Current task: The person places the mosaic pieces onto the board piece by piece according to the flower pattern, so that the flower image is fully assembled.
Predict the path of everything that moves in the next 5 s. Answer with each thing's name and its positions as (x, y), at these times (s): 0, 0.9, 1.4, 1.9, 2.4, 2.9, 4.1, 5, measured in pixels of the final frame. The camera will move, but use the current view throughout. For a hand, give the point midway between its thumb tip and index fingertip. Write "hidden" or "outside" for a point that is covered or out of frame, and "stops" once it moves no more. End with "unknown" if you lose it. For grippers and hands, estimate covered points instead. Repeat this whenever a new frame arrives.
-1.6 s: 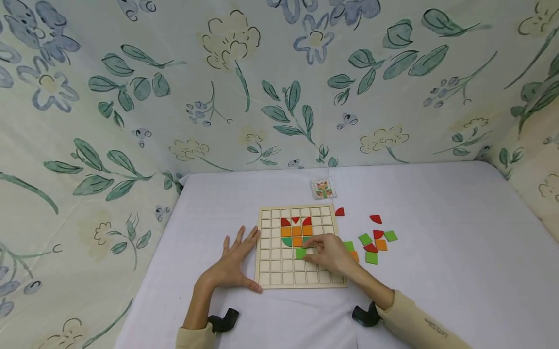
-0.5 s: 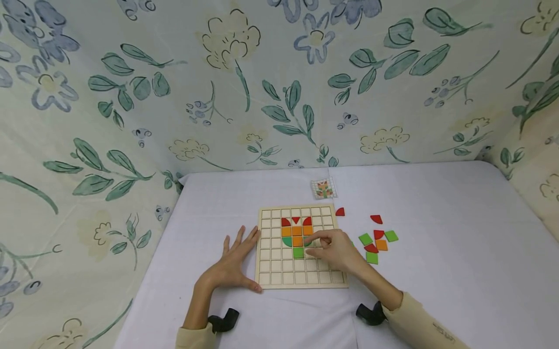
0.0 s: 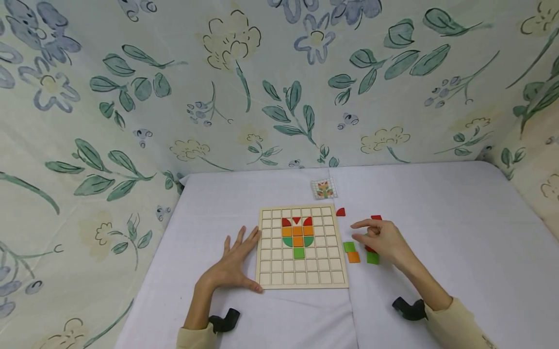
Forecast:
red quarter-circle tile: (376, 217) (376, 217) (378, 220) (377, 219) (373, 220) (374, 219) (317, 245) (312, 251)
right hand: (358, 234) (389, 221) (387, 221) (384, 220) (381, 220) (382, 221) (324, 248) (317, 252)

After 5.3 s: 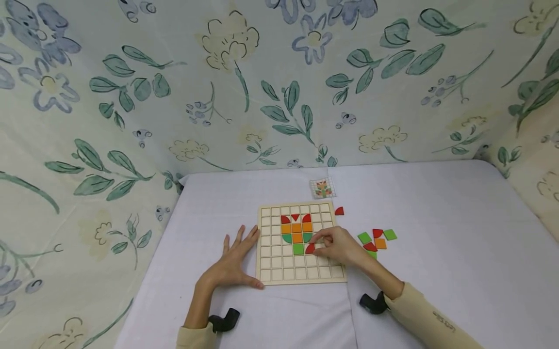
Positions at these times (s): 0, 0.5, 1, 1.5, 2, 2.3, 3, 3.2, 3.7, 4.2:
green square tile: (365, 238) (365, 238) (365, 238) (365, 238) (365, 238) (362, 237) (360, 236) (360, 236) (357, 232) (332, 242)
right hand: (315, 250) (316, 251) (324, 244) (366, 232) (376, 236) (371, 237) (369, 239) (368, 238) (365, 234) (340, 244)

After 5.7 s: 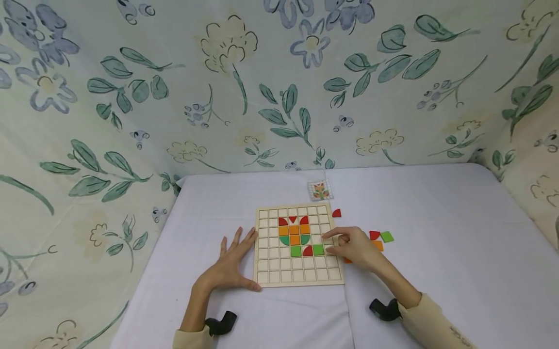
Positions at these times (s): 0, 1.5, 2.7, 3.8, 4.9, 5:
red quarter-circle tile: hidden (360, 248) (356, 241) (322, 260) stops
right hand: (330, 246) (364, 247) (358, 243) (326, 262) (347, 247) (356, 243)

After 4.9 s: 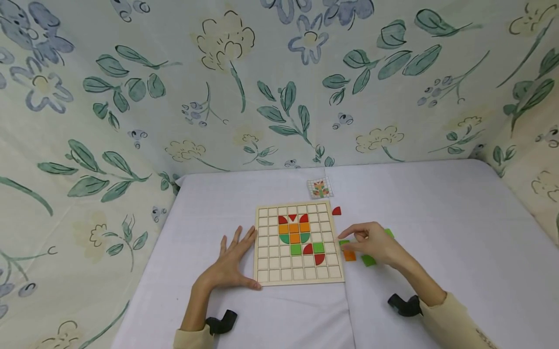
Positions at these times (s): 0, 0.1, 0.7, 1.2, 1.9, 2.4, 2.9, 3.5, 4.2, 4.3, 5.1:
orange square tile: (349, 256) (349, 256) (349, 256) (350, 256) (344, 248) (313, 257) (310, 259) stops
right hand: (346, 245) (356, 242) (361, 256) (359, 258) (353, 251) (322, 260) (317, 262) (314, 262) (352, 243) (363, 240) (395, 236)

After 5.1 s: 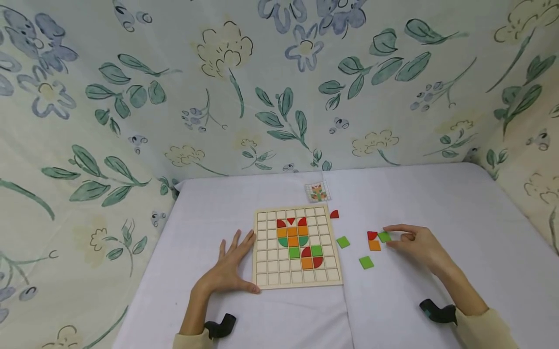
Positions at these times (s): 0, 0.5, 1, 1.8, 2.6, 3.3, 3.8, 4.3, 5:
green square tile: (384, 237) (384, 236) (382, 236) (379, 237) (355, 234) (300, 262) (297, 263) stops
right hand: (392, 238) (391, 237) (392, 238) (388, 240) (364, 236) (308, 265) (305, 265) (303, 265) (316, 254)

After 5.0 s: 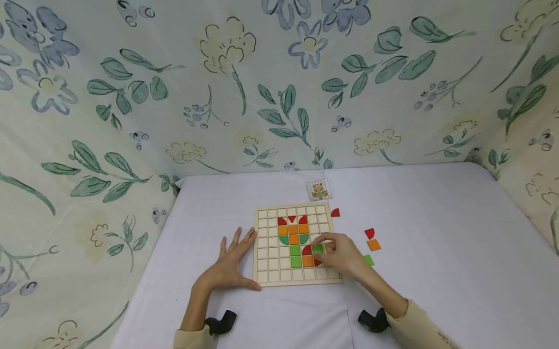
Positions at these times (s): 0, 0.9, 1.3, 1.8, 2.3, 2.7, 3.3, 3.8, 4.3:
green square tile: (344, 240) (344, 240) (344, 241) (343, 242) (343, 243) (335, 241) (302, 272) stops
right hand: (317, 252) (354, 239) (352, 241) (350, 242) (350, 244) (341, 245) (309, 275) stops

